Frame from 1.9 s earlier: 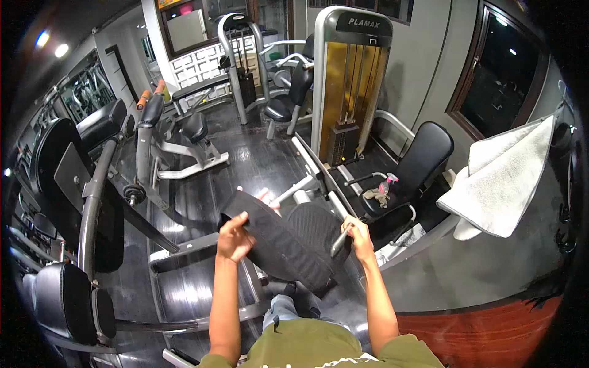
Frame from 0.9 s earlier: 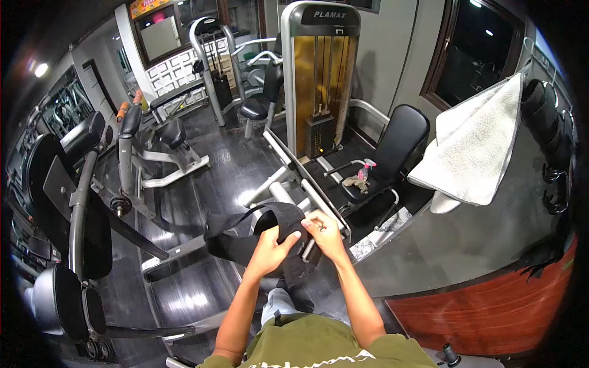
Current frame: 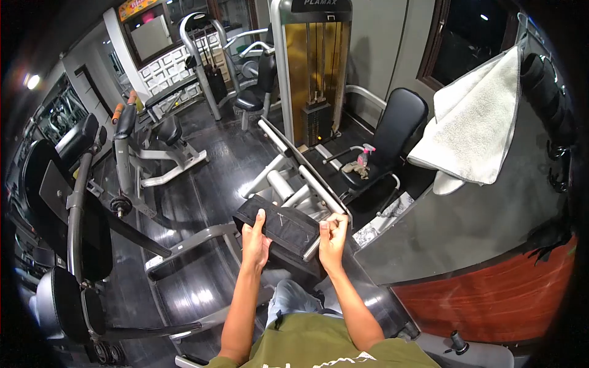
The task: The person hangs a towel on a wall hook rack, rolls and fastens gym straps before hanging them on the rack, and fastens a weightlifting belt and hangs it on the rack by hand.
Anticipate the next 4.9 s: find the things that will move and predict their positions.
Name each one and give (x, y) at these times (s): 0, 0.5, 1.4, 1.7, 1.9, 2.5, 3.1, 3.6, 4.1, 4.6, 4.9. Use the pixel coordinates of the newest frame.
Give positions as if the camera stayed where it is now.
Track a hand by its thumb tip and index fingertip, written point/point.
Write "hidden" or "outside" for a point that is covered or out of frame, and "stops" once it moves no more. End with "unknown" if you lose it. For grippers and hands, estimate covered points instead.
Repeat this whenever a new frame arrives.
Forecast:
black weightlifting belt: (283, 235) (281, 234) (260, 210) (262, 211) (272, 218) (285, 216) (302, 237) (310, 223) (308, 236) (299, 237) (243, 236)
left hand: (261, 208)/(267, 204) (263, 214)/(277, 209) (266, 204)/(271, 199) (281, 208)/(279, 199) (293, 219)/(285, 204) (300, 219)/(294, 226) (296, 227)/(287, 226) (304, 210)/(300, 184) (305, 219)/(308, 197) (290, 237)/(292, 218) (237, 239)/(237, 229)
right hand: (320, 219)/(327, 219) (298, 222)/(310, 218) (271, 198)/(278, 192) (277, 196)/(281, 191) (294, 197)/(303, 187) (310, 207)/(318, 219) (342, 155)/(346, 167) (324, 69)/(319, 87) (340, 37)/(332, 56) (322, 55)/(317, 72) (312, 47)/(300, 63)

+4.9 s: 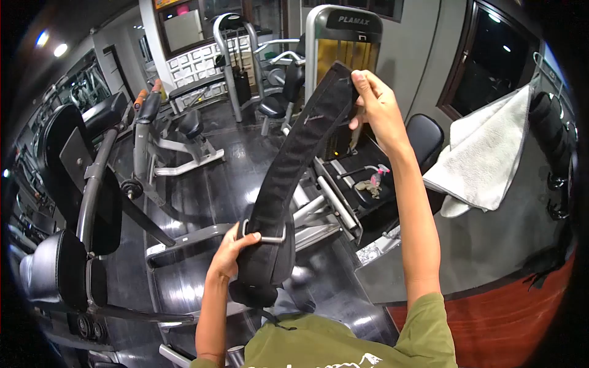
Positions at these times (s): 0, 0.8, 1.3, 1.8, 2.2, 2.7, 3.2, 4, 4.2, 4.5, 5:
black weightlifting belt: (269, 230) (262, 152) (280, 170) (288, 168) (277, 173) (269, 183) (303, 210) (380, 244) (406, 245) (443, 250) (513, 262)
left hand: (259, 234)/(257, 224) (254, 132)/(245, 118) (261, 142)/(261, 123) (272, 138)/(277, 122) (248, 138)/(261, 133) (223, 135)/(244, 132) (293, 230)/(320, 201) (353, 213)/(379, 188) (382, 220)/(411, 199) (434, 235)/(480, 211) unknown
right hand: (355, 71)/(342, 82) (349, 214)/(339, 175) (300, 223)/(297, 213) (292, 220)/(292, 218) (281, 216)/(294, 220) (282, 216)/(297, 202) (311, 177)/(310, 173) (431, 254)/(448, 244) (453, 265)/(467, 251) (464, 258)/(489, 226) unknown

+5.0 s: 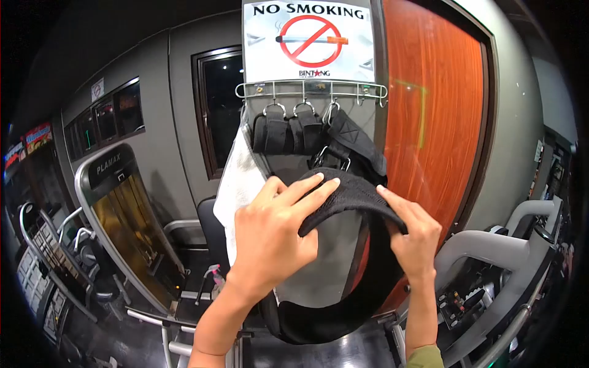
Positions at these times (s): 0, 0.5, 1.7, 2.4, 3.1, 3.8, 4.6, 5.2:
black weightlifting belt: (333, 253) (371, 180) (367, 164) (373, 167) (362, 177) hidden hidden hidden
left hand: (304, 222)/(333, 179) (334, 96)/(353, 68) (335, 102)/(337, 81) (340, 124)/(343, 86) (234, 275)/(225, 246) outside outside (107, 366)/(111, 365)
right hand: (396, 216)/(382, 187) (429, 114)/(424, 89) (413, 115)/(409, 100) (411, 124)/(417, 98) (264, 267)/(257, 251) outside (165, 364)/(156, 360) (130, 351)/(126, 345)

